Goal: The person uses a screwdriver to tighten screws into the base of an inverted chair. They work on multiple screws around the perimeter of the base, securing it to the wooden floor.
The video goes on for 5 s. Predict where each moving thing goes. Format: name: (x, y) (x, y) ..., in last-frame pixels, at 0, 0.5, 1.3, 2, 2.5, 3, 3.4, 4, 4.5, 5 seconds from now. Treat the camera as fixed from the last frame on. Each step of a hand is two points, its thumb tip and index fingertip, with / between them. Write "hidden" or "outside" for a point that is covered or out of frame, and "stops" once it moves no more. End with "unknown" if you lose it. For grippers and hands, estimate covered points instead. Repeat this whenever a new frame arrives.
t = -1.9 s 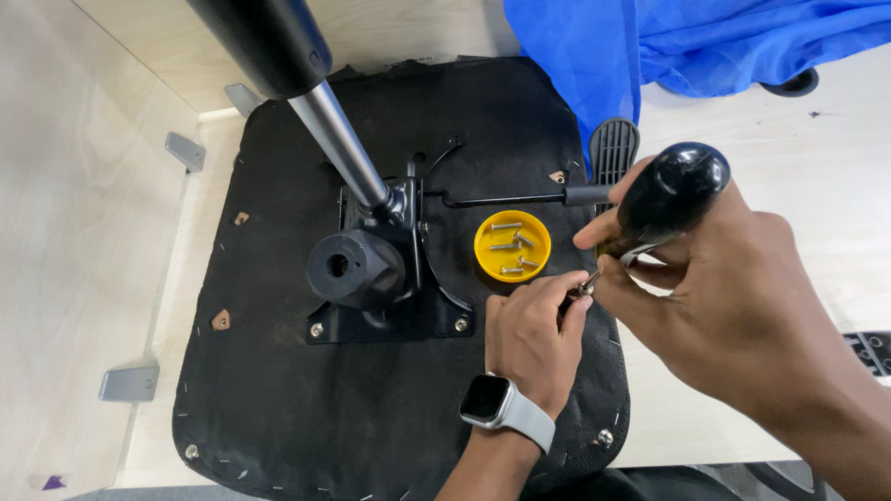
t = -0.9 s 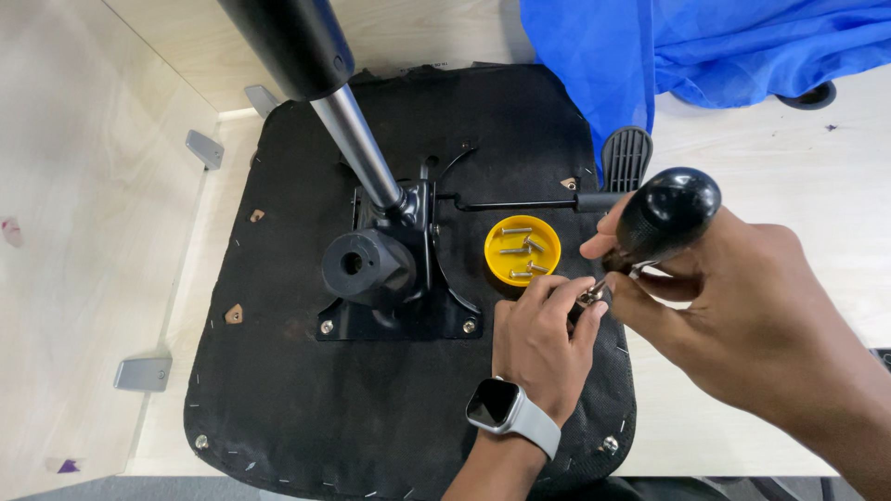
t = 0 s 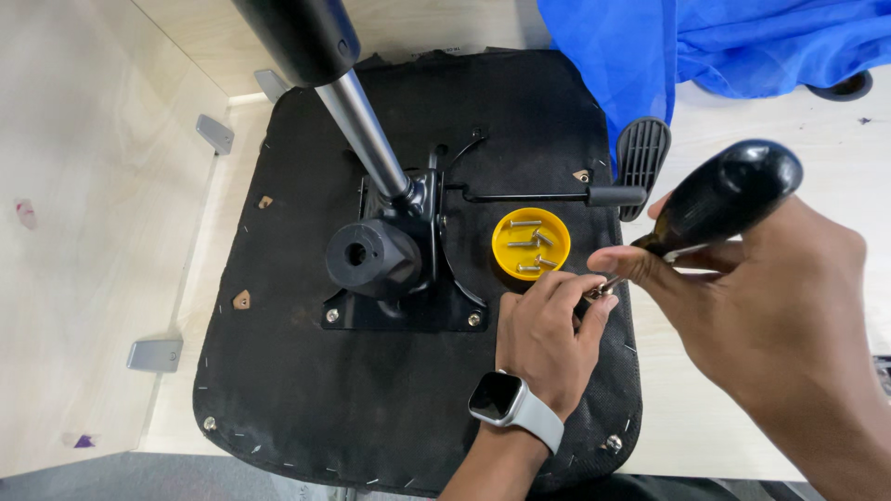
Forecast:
black-handled screwdriver: (700, 209) (689, 206) (679, 205) (680, 236) (659, 216) (655, 219) (673, 210) (698, 232) (704, 210) (695, 204)
right hand: (619, 257)/(668, 225) (614, 248)/(657, 220) (629, 264)/(649, 207) (604, 269)/(627, 244) (603, 262)/(623, 225) (608, 266)/(650, 213) (626, 269)/(646, 212) (629, 290)/(629, 263) (623, 251)/(667, 203) (616, 227)/(678, 201)

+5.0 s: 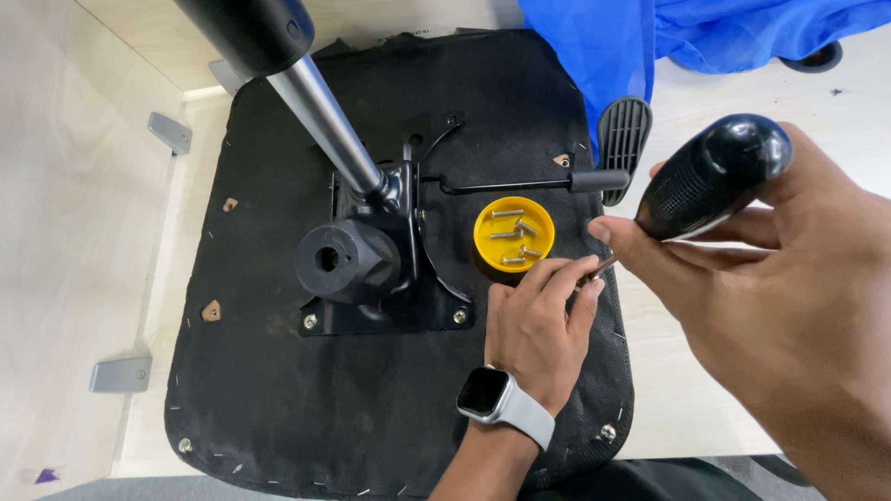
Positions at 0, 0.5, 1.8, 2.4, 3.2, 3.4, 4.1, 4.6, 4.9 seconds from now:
black-handled screwdriver: (693, 189) (706, 176) (702, 195) (700, 191) (696, 182) (704, 180) (710, 173) (694, 181) (703, 175)
right hand: (608, 217)/(675, 186) (629, 222)/(667, 173) (612, 248)/(651, 205) (623, 242)/(648, 194) (631, 246)/(675, 180) (627, 251)/(653, 178) (635, 208)/(701, 115) (640, 221)/(694, 126) (666, 219)/(718, 107)

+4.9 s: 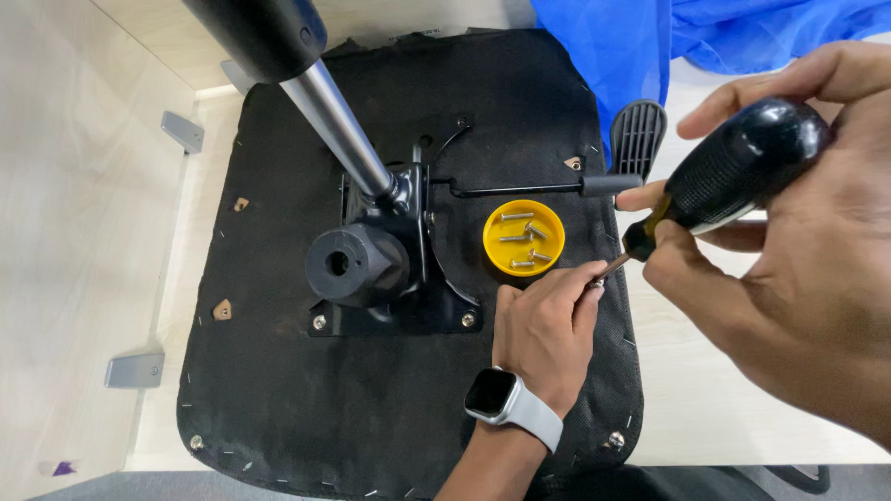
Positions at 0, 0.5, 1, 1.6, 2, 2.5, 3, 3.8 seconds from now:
black-handled screwdriver: (717, 180) (570, 190) (637, 190) (709, 194) (707, 177) (715, 174) (708, 185) (697, 170)
right hand: (678, 224)/(734, 111) (592, 252)/(595, 148) (643, 246)/(627, 193) (624, 250)/(639, 216) (636, 230)/(668, 158) (645, 242)/(677, 158) (635, 241)/(660, 202) (641, 219)/(675, 137)

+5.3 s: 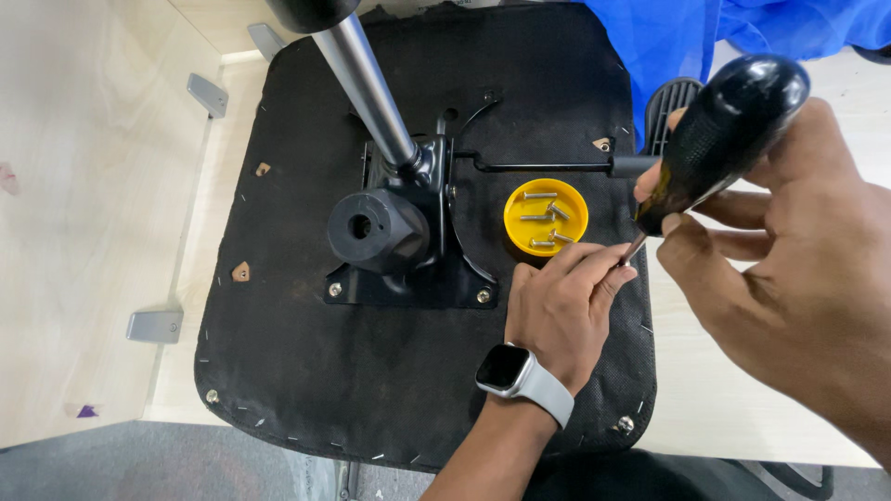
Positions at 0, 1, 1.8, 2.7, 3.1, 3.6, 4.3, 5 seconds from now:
black-handled screwdriver: (710, 147) (720, 147) (725, 184) (736, 175) (709, 175) (758, 161) (747, 161) (793, 159)
left hand: (632, 273)/(624, 254) (637, 276)/(628, 258) (638, 273)/(630, 256) (647, 270)/(624, 266) (648, 268)/(620, 271) (652, 268)/(639, 259) (656, 277)/(624, 263) (637, 274)/(609, 244)
right hand: (675, 212)/(710, 152) (679, 213)/(716, 125) (641, 229)/(681, 165) (671, 237)/(683, 166) (652, 235)/(681, 159) (701, 234)/(723, 125) (691, 217)/(749, 85) (726, 176)/(771, 58)

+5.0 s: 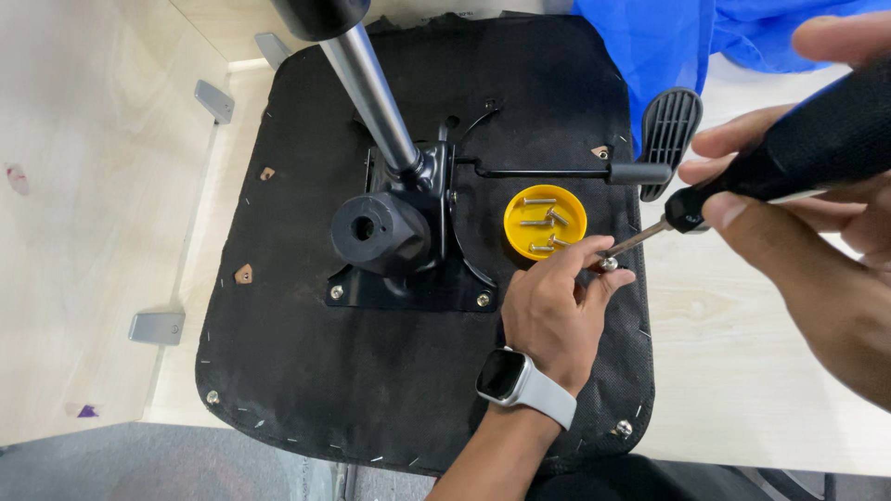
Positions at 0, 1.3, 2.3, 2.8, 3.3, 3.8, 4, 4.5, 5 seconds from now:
black-handled screwdriver: (780, 160) (672, 195) (679, 201) (671, 191) (649, 203) (671, 258) (673, 288) (677, 317) (688, 381)
silver screw: (608, 263) (504, 258) (524, 241) stops
silver screw: (622, 429) (622, 429) (622, 429) (622, 429) (622, 429) (622, 429) (622, 429) (622, 429) (608, 415)
left hand: (633, 275)/(606, 246) (512, 264)/(497, 252) (533, 219)/(506, 213) (534, 280)/(513, 257) (585, 395)/(543, 340) (605, 434)/(564, 362) (608, 448)/(580, 380) (606, 438)/(588, 406) (614, 437)/(598, 417)
right hand: (717, 177)/(758, 65) (648, 191)/(658, 124) (643, 195)/(677, 150) (677, 186)/(656, 186) (605, 188)/(611, 189) (630, 269)/(633, 255) (639, 285)/(640, 268) (644, 313)/(639, 283) (696, 428)/(643, 351)

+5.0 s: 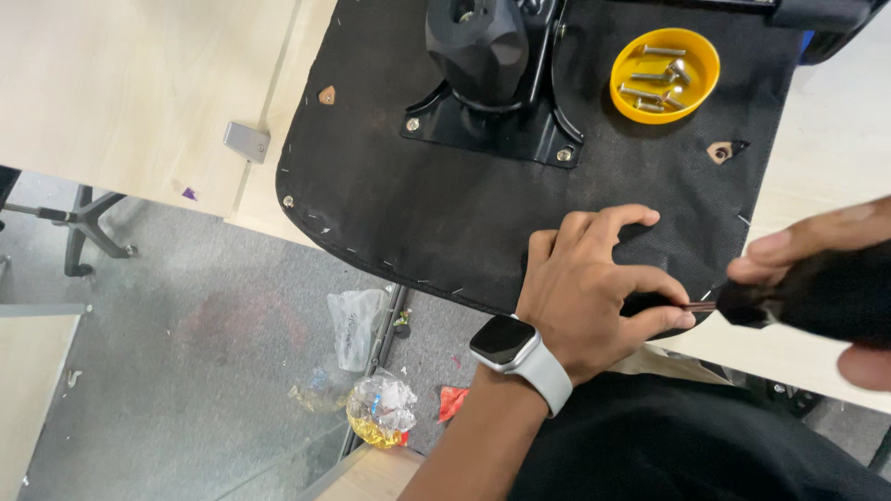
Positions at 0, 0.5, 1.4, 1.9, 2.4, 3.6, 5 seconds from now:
black-handled screwdriver: (807, 295) (820, 343) (831, 333) (802, 346) (798, 351) (820, 330) (733, 414)
left hand: (690, 327)/(676, 305) (701, 338)/(686, 315) (702, 337)/(690, 319) (696, 337)/(688, 317) (694, 335)/(686, 318) (697, 332)/(684, 317) (700, 331)/(701, 317)
right hand: (795, 350)/(758, 253) (818, 402)/(742, 298) (770, 378)/(784, 314) (778, 416)/(751, 340) (760, 422)/(754, 375) (742, 416)/(763, 371) (652, 348)/(647, 338)

